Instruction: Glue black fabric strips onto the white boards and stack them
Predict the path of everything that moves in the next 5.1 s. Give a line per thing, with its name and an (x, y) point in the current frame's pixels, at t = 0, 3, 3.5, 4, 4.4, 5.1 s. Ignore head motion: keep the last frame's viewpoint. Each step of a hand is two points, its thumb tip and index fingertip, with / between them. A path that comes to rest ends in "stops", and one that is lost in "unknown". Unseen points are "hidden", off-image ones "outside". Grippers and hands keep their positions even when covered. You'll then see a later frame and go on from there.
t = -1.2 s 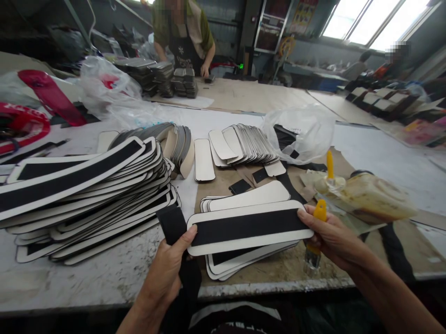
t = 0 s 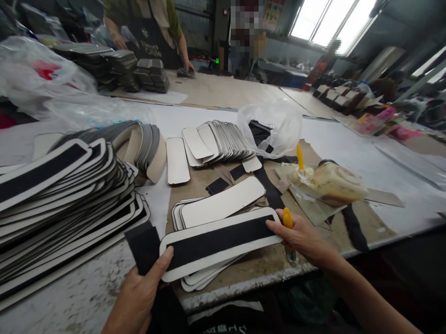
yellow-handled glue brush: (289, 233) (320, 153) (316, 162) (291, 188) (216, 203) (263, 186)
bunch of black fabric strips: (147, 258) hidden hidden (165, 226) (161, 228) (161, 229)
white board with black strip: (221, 244) (231, 255) stops
right hand: (268, 222)/(272, 229) (318, 139)/(313, 152) (311, 156)/(312, 165) (308, 170)/(292, 182) (227, 182)/(220, 196) (258, 181)/(255, 187)

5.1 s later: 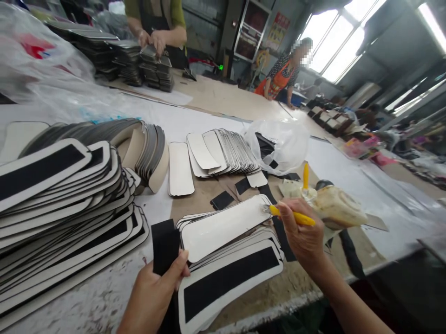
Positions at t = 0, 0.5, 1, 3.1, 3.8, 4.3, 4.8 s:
yellow-handled glue brush: (287, 214) (269, 223) (296, 214) (315, 238) hidden hidden (322, 231)
bunch of black fabric strips: (166, 255) (167, 256) (167, 257) hidden hidden hidden (145, 303)
right hand: (281, 208)/(277, 214) (266, 210)/(262, 219) (289, 206)/(284, 211) (294, 224)/(280, 239) unknown

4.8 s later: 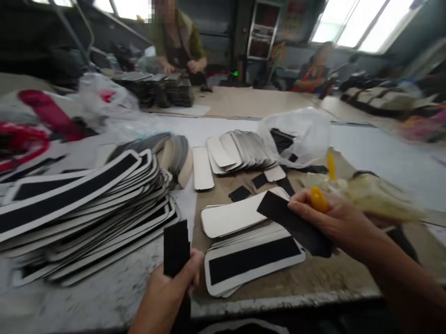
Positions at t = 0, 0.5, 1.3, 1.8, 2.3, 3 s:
yellow-handled glue brush: (321, 206) (232, 201) (225, 211) (277, 204) (269, 205) (267, 208)
bunch of black fabric strips: (177, 258) (188, 227) (192, 225) (186, 229) stops
long white board: (244, 213) (234, 207) (236, 205) (238, 214) stops
black fabric strip: (293, 223) (229, 218) (232, 221) (238, 218) (238, 221) (237, 223)
left hand: (197, 249)/(192, 269) (204, 222)/(201, 230) (208, 219)/(207, 226) (203, 226)/(200, 237) (204, 228)/(202, 240) (207, 226)/(203, 230)
right hand: (287, 202)/(291, 212) (218, 209)/(229, 214) (220, 216)/(224, 217) (265, 206)/(272, 209) (261, 207)/(267, 208) (261, 211)/(266, 211)

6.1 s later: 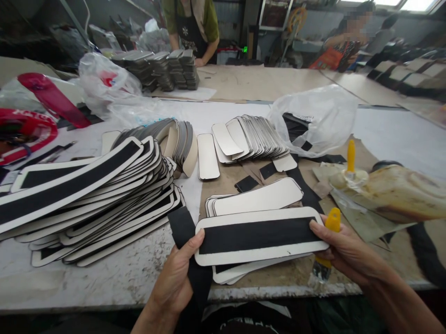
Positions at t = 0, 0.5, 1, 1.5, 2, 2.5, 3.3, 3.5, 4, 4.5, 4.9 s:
yellow-handled glue brush: (328, 243) (327, 242) (322, 243) (327, 246) (327, 242) (325, 232) (328, 247) (333, 246) (336, 250) (331, 254) (334, 234)
bunch of black fabric strips: (186, 239) (185, 237) (185, 243) (188, 246) (188, 242) (188, 243) (191, 244) (186, 242) (194, 245) (192, 250) (198, 249)
long white board: (261, 236) (250, 236) (256, 238) (255, 242) (250, 244) (251, 244) (255, 248) (254, 247) (267, 241) (265, 244) (261, 248)
black fabric strip: (261, 236) (250, 236) (256, 237) (255, 242) (250, 244) (251, 244) (255, 248) (254, 247) (267, 240) (265, 243) (261, 248)
left hand: (206, 230)/(204, 219) (199, 225)/(203, 222) (200, 236)/(199, 227) (209, 240)/(205, 228) (211, 239)/(205, 228) (211, 237)/(206, 229) (212, 242)/(203, 233) (211, 240)/(202, 228) (215, 242)/(212, 245) (216, 246)/(214, 250) (221, 254)/(209, 271)
right hand: (310, 223)/(314, 230) (300, 224)/(309, 234) (296, 226)/(308, 236) (302, 228)/(311, 239) (302, 225)/(305, 237) (304, 222)/(305, 233) (312, 223)/(307, 234) (316, 222)/(315, 239) (310, 226)/(313, 239) (312, 228)/(318, 243) (316, 225)/(324, 244)

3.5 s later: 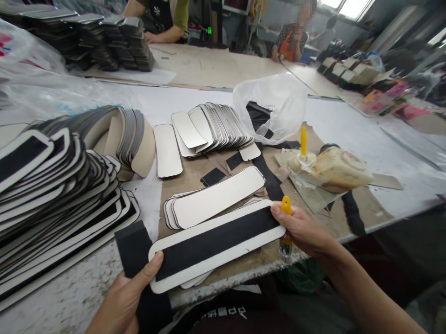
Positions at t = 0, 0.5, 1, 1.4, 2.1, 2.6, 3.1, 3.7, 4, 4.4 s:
yellow-handled glue brush: (286, 228) (290, 230) (286, 235) (289, 216) (277, 188) (217, 195) (258, 178) (263, 190) (279, 188) (228, 208)
bunch of black fabric strips: (136, 258) (145, 260) (140, 267) (151, 263) (154, 220) (155, 223) stops
long white board: (217, 244) (233, 234) (230, 237) (226, 243) stops
black fabric strip: (217, 244) (233, 233) (230, 236) (226, 243) stops
left hand: (167, 248)/(160, 235) (170, 251)/(170, 253) (171, 255)/(171, 259) (180, 261)/(168, 283) (177, 219)/(165, 220) stops
right hand: (272, 209)/(273, 223) (270, 212)/(273, 223) (270, 214)/(276, 227) (274, 210)/(282, 226) (284, 172)/(263, 181) (210, 186)/(213, 191) (251, 174)/(251, 177) (257, 185)/(256, 188) (270, 184)/(266, 183) (218, 201)/(217, 206)

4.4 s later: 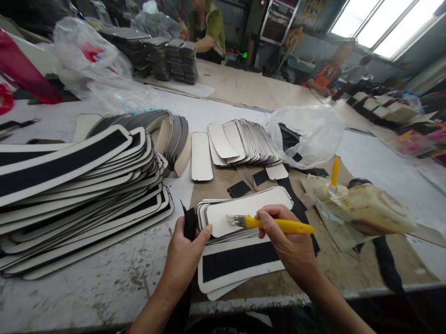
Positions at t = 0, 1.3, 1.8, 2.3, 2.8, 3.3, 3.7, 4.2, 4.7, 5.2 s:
yellow-handled glue brush: (269, 224) (389, 223) (388, 223) (383, 214) (267, 214) (253, 214) (277, 213) (326, 215) (256, 256) (265, 270)
bunch of black fabric strips: (190, 225) hidden hidden (185, 234) (194, 220) (195, 214) (195, 213) (194, 213) (204, 264) (222, 278)
right hand: (260, 215)/(257, 219) (393, 213)/(374, 218) (387, 212)/(374, 217) (393, 202)/(364, 206) (275, 200)/(260, 209) (260, 200)/(248, 209) (275, 201)/(271, 210) (317, 205)/(310, 210) (228, 246)/(235, 249) (230, 264)/(239, 267)

